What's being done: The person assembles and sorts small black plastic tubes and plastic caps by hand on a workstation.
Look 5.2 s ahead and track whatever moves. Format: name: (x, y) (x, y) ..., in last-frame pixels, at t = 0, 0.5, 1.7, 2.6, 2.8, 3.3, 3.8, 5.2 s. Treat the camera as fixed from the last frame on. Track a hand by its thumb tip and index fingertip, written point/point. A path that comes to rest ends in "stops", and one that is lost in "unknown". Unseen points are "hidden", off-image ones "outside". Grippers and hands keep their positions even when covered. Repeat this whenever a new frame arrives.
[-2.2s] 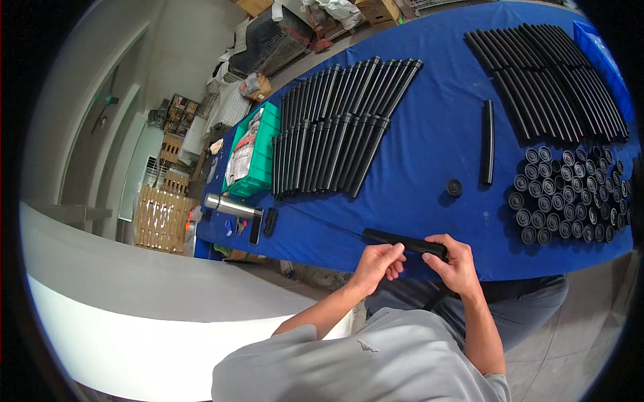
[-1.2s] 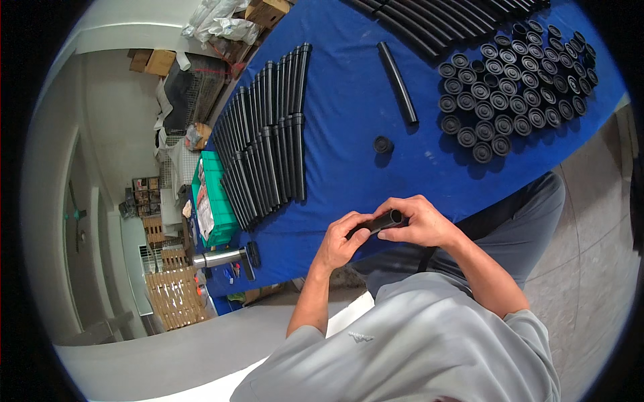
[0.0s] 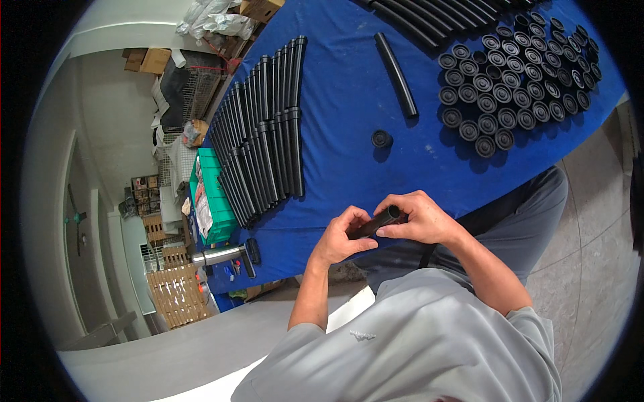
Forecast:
black plastic tube: (373, 225) (371, 227) (368, 229) (357, 215) (354, 215) (338, 195) (339, 191) (348, 188)
round black plastic cap: (381, 139) (381, 139) (381, 139) (381, 139) (381, 139) (388, 135) (391, 172) (398, 177)
left hand: (374, 234)/(371, 220) (371, 241)/(370, 229) (367, 244)/(366, 230) (372, 233)/(379, 234) (373, 210)/(382, 197) (352, 186)/(355, 177) (357, 187)/(352, 177) (361, 183)/(359, 174)
right hand: (383, 232)/(378, 215) (379, 235)/(372, 217) (377, 237)/(370, 221) (384, 206)/(384, 201) (393, 195)/(389, 194) (399, 143)/(381, 123) (398, 182)/(393, 162) (402, 186)/(397, 165)

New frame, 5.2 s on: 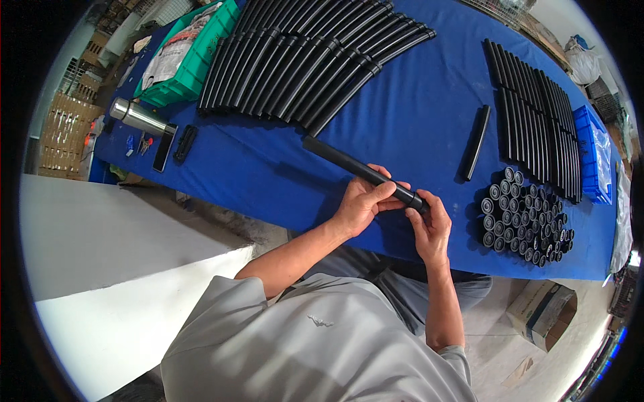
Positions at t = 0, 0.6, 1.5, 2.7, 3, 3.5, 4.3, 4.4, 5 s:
black plastic tube: (364, 172) (372, 185) (371, 188) (371, 189) (372, 190) (377, 196) (380, 196) stops
round black plastic cap: (420, 204) (425, 217) (419, 224) (419, 226) (413, 233) (417, 240) (418, 243) stops
left hand: (390, 182)/(388, 172) (376, 185)/(377, 173) (371, 189)/(376, 177) (370, 186)/(375, 177) (370, 189)/(377, 179) (368, 189)/(376, 177) (380, 194)/(385, 183) (384, 194)/(387, 184) (386, 193)/(394, 186)
right hand: (408, 210)/(418, 193) (406, 217)/(414, 203) (399, 225)/(411, 210) (399, 224)/(410, 211) (394, 234)/(407, 216) (395, 239)/(406, 225) (402, 240)/(413, 226) (404, 239)/(415, 226) (407, 240)/(412, 231)

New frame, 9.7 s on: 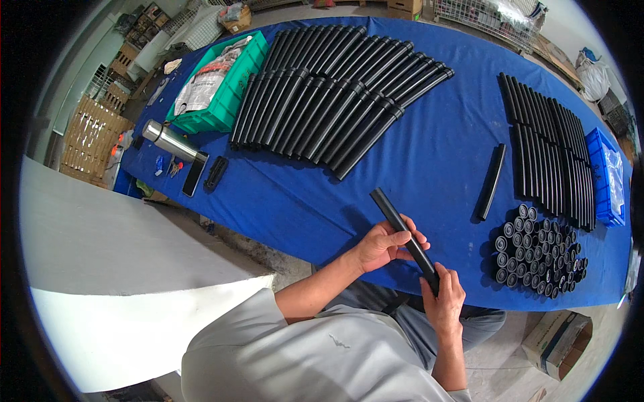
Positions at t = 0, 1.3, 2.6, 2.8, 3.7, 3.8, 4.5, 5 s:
black plastic tube: (406, 237) (407, 236) (407, 237) (422, 233) (438, 112) (436, 96) (438, 88) (436, 94)
round black plastic cap: (436, 284) (437, 285) (443, 281) (454, 277) (478, 105) (469, 87) (460, 81) (461, 80)
left hand: (407, 234)/(414, 225) (407, 232)/(414, 225) (405, 232)/(412, 224) (413, 247)/(414, 244) (439, 124)/(438, 107) (440, 106)/(436, 91) (439, 97)/(434, 84) (472, 156)/(476, 137)
right hand: (426, 276)/(438, 264) (430, 276)/(442, 263) (428, 275)/(440, 259) (437, 269)/(443, 256) (435, 269)/(453, 244) (434, 268)/(449, 247) (432, 271)/(441, 256) (431, 265)/(438, 251)

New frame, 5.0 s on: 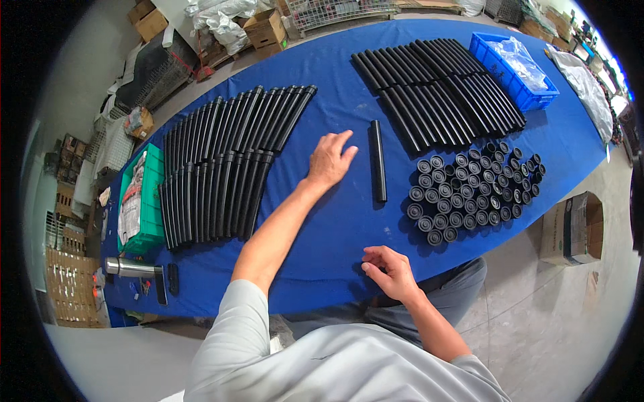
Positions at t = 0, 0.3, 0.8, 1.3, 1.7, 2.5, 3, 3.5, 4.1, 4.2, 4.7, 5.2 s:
black plastic tube: (378, 161) (380, 160) (321, 231) (317, 236) (317, 236) (319, 233) (317, 245) (326, 275) (327, 285) stops
round black plastic cap: (425, 224) (425, 224) (425, 224) (425, 224) (428, 223) (370, 200) stops
left hand: (355, 149)/(349, 131) (392, 170)/(387, 146) (329, 235)/(328, 221) (327, 237)/(325, 225) (328, 237)/(325, 224) (329, 235)/(327, 222) (326, 243)/(324, 236) (311, 281)/(299, 258) (316, 300)/(311, 287) (316, 299)/(312, 288) (316, 298)/(317, 286) (321, 298)/(319, 292)
right hand: (365, 266)/(366, 250) (365, 263)/(367, 250) (391, 258)/(397, 247) (420, 235)/(438, 210) (428, 230)/(437, 212) (369, 210)/(378, 184) (349, 257)/(343, 243) (331, 290)/(328, 266) (336, 294)/(333, 277) stops

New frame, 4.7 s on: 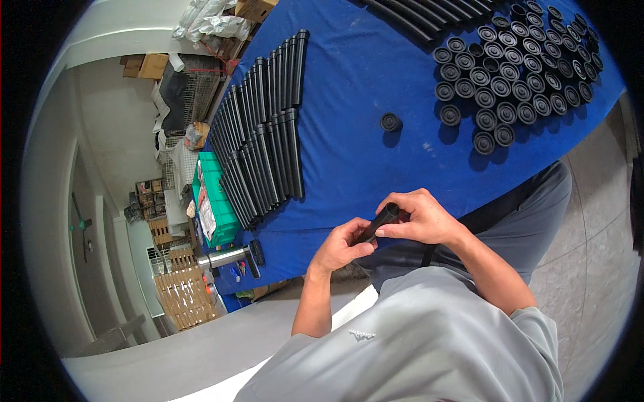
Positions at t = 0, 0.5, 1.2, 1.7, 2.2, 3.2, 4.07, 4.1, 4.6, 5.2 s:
black plastic tube: (375, 226) (376, 225) (355, 221) (375, 216) (372, 224) (375, 220) (371, 219) (371, 218) (373, 224) (373, 224)
left hand: (370, 242)/(375, 227) (372, 242)/(377, 234) (335, 219)/(349, 212) (372, 221)/(358, 204) (371, 236)/(372, 221) (375, 233)/(376, 212) (380, 225)/(364, 209) (385, 226)/(360, 202) (376, 236)/(369, 220) (367, 231)/(375, 220)
right hand: (380, 234)/(380, 215) (382, 236)/(382, 214) (387, 235)/(380, 208) (385, 226)/(382, 205) (385, 232)/(377, 211) (386, 228)/(381, 207) (392, 223)/(392, 205) (392, 223)/(391, 205) (388, 231)/(377, 210) (385, 229)/(378, 211)

